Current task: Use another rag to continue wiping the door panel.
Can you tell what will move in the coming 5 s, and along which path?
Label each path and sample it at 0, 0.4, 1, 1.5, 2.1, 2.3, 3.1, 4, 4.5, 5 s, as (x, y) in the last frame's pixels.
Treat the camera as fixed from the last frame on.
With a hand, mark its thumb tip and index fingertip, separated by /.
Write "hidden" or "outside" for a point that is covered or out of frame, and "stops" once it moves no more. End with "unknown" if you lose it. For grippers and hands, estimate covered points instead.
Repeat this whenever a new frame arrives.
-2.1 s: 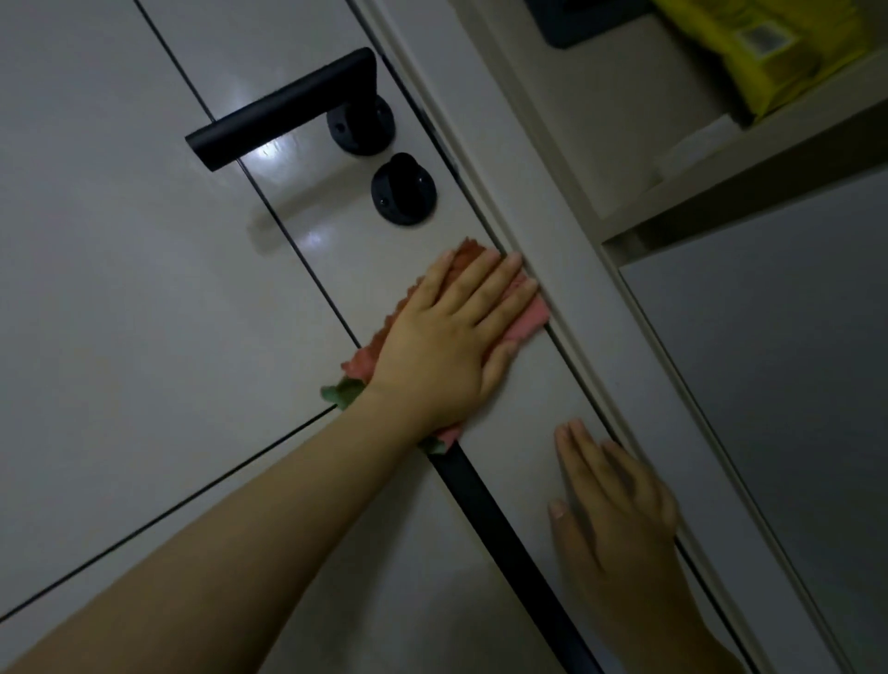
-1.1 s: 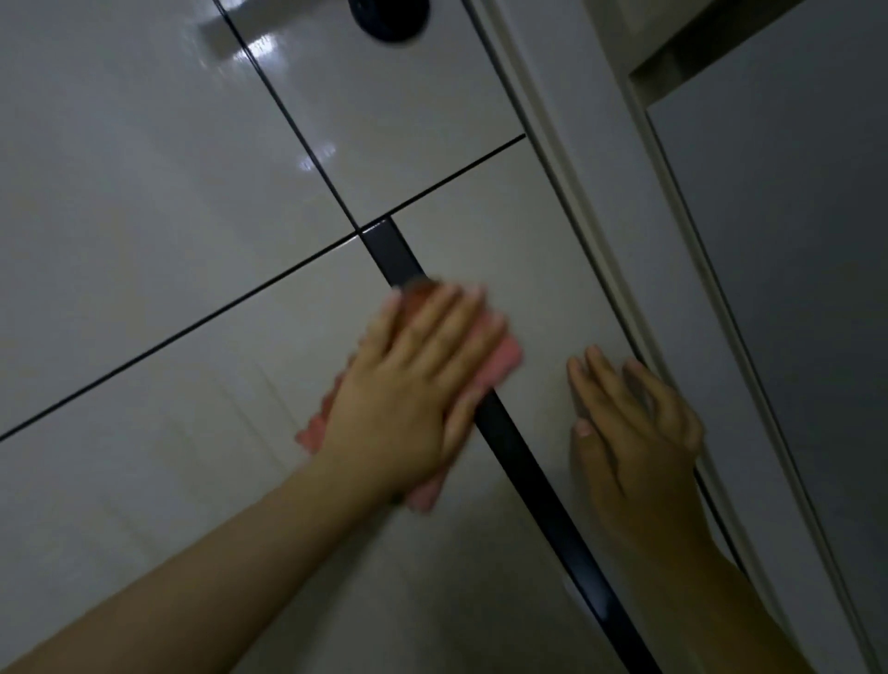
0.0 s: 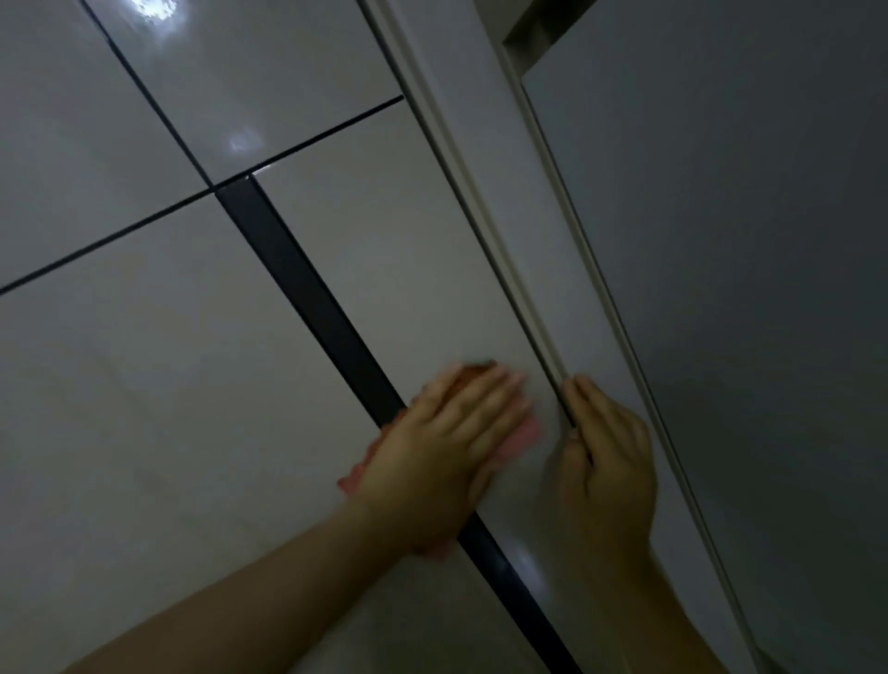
pink and green rag: (444, 452) (472, 425) (444, 422) (199, 382) (5, 366) (50, 497) (47, 376) outside outside outside
left hand: (499, 449)/(513, 381) (539, 430)/(544, 355) (509, 419)/(512, 347) (263, 354)/(245, 275) (90, 336)/(60, 248) (130, 490)/(141, 401) outside outside outside outside
right hand: (586, 428)/(575, 379) (584, 459)/(573, 402) (568, 505)/(563, 449) (405, 510)/(410, 444) (213, 623)/(220, 526) (88, 633)/(83, 528) outside outside outside outside

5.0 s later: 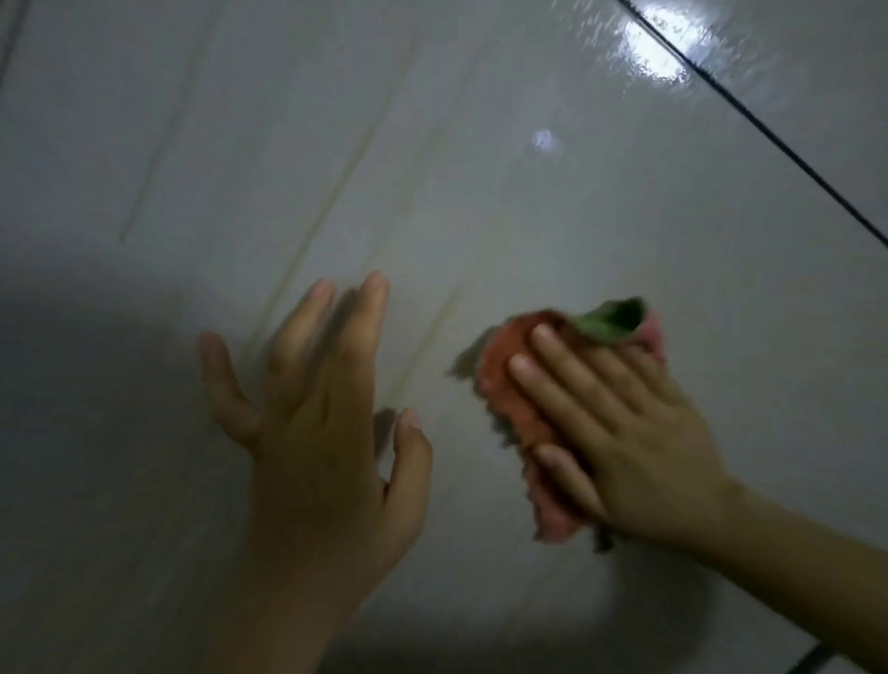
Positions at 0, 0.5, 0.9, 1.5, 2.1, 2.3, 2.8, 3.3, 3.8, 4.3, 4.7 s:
pink and green rag: (572, 410) (588, 230) (499, 154) outside (220, 317) (199, 125) (158, 232) (209, 308) (357, 250) (502, 246) (590, 313)
left hand: (412, 417)/(377, 282) (423, 415)/(382, 279) (408, 426)/(383, 281) (117, 336)/(23, 214) outside outside outside outside (64, 397)/outside (232, 377)/(147, 282) (326, 415)/(236, 323)
right hand: (529, 426)/(513, 341) (530, 238)/(532, 126) (452, 176)/(422, 55) outside (171, 339)/(118, 241) (122, 148)/outside (86, 260)/(46, 121) (159, 334)/(116, 219) (304, 266)/(294, 145) (440, 270)/(472, 161) (541, 321)/(560, 220)

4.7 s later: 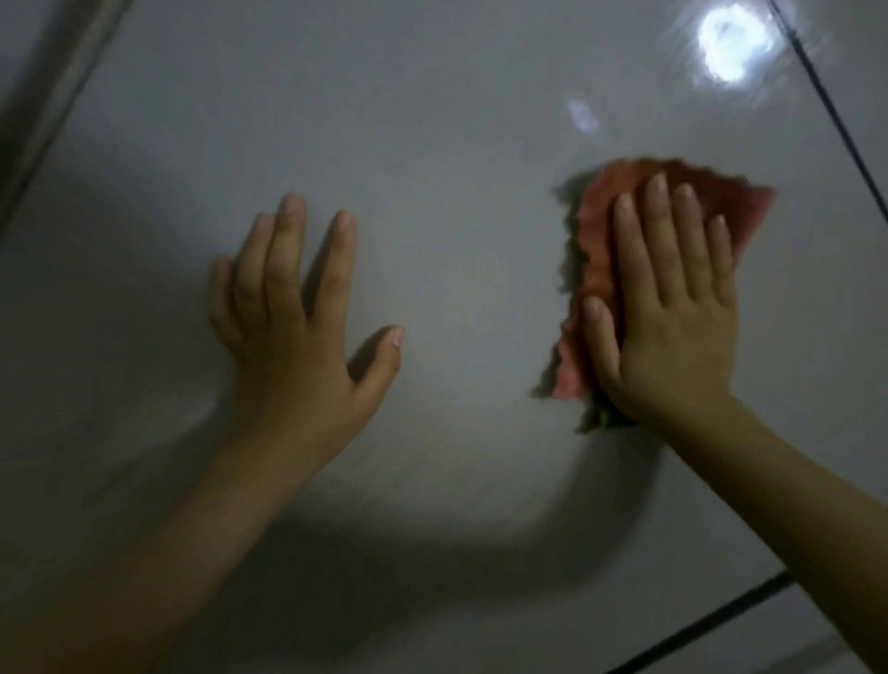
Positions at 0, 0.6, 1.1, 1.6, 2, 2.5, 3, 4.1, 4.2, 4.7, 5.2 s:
pink and green rag: (648, 275) (642, 367) (638, 432) (679, 407) (736, 405) (737, 520) (710, 511) (640, 334) (550, 395) (354, 254) (240, 300)
left hand: (392, 317)/(332, 215) (422, 329)/(343, 225) (514, 378)/(441, 268) (540, 402)/(468, 294) (580, 441)/(541, 340) (602, 487)/(587, 385) (601, 485)/(585, 392) (456, 417)/(441, 326) (449, 409)/(428, 321) (278, 308)/(201, 214) (82, 275)/outside

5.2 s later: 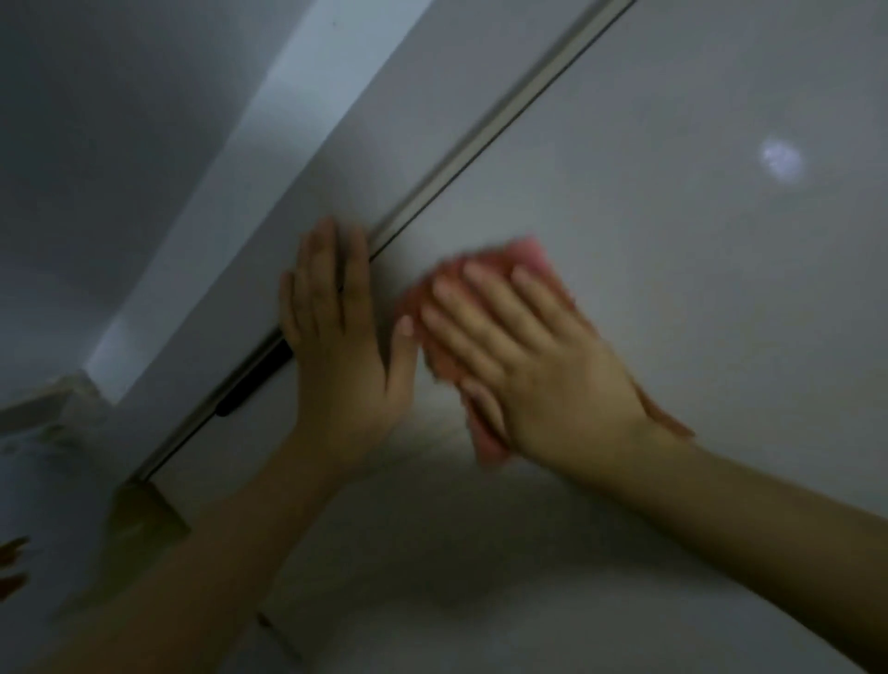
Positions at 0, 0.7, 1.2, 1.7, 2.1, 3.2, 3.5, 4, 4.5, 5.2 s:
pink and green rag: (513, 350) (456, 366) (398, 436) (340, 458) (313, 504) (244, 524) (289, 586) (314, 623) (363, 616) (408, 618)
left hand: (400, 307)/(343, 233) (298, 334)/(278, 272) (288, 344)/(263, 287) (252, 363)/(231, 306) (239, 381)/(210, 323) (235, 393)/(201, 340) (230, 403)/(204, 348) (264, 487)/(231, 426) (303, 531)/(278, 461) (372, 535)/(327, 468)
right hand: (473, 364)/(445, 293) (422, 379)/(396, 313) (369, 458)/(346, 397) (312, 482)/(282, 425) (300, 555)/(256, 484) (215, 564)/(165, 523) (285, 636)/(225, 609) outside/(254, 630) (352, 644)/(335, 579) (388, 631)/(400, 566)

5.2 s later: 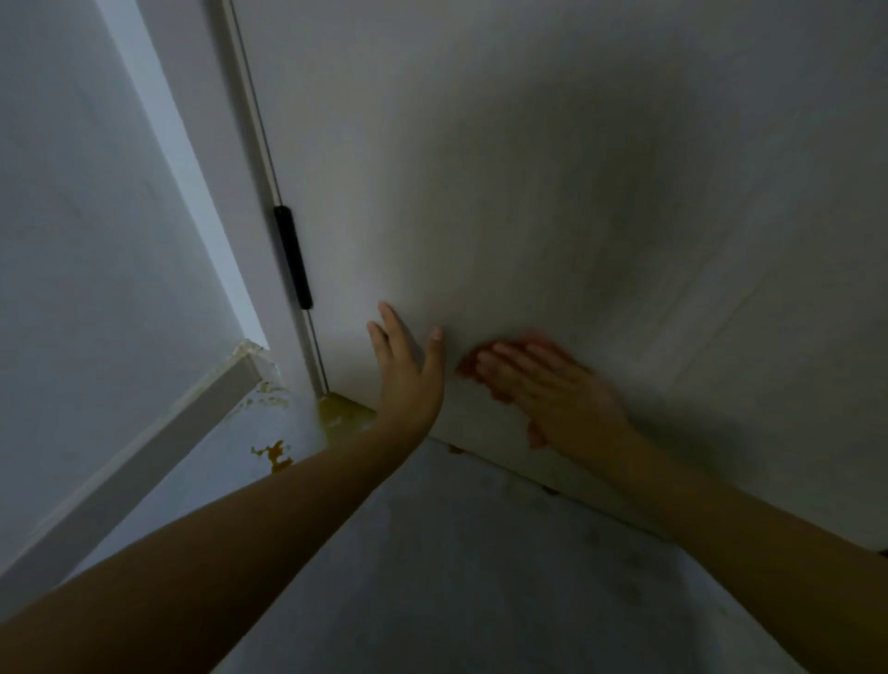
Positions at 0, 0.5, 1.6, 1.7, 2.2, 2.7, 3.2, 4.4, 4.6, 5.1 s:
pink and green rag: (530, 386) (530, 360) (498, 322) (514, 358) (435, 236) (594, 320) (627, 387) (752, 302) outside outside
left hand: (440, 326)/(384, 300) (427, 312)/(382, 300) (380, 292)/(347, 275) (377, 305)/(344, 284) (369, 299)/(340, 283) (419, 308)/(378, 279) (486, 303)/(425, 272) (598, 262)/(540, 192) (635, 271)/(574, 189) (712, 299)/(674, 207)
right hand: (528, 407)/(488, 345) (524, 388)/(485, 321) (474, 332)/(437, 269) (498, 383)/(459, 315) (410, 253)/(381, 201) (563, 321)/(547, 264) (612, 394)/(583, 348) (721, 293)/(717, 228) (863, 216)/outside outside

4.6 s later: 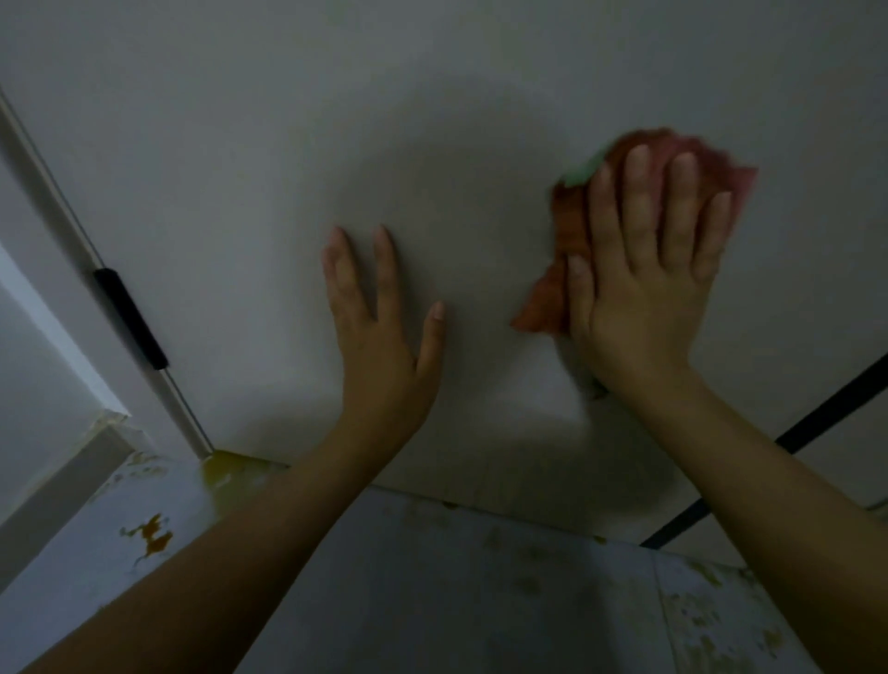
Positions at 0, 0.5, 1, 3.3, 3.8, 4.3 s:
pink and green rag: (631, 236) (714, 257) (701, 321) hidden (552, 478) (611, 458)
left hand: (437, 296)/(373, 231) (505, 311)/(458, 239) (513, 315)/(459, 240) (435, 384)/(345, 339) (490, 382)/(393, 336) (522, 401)/(465, 334)
right hand: (588, 235)/(617, 156) (661, 251)/(705, 184) (652, 315)/(685, 256) unknown

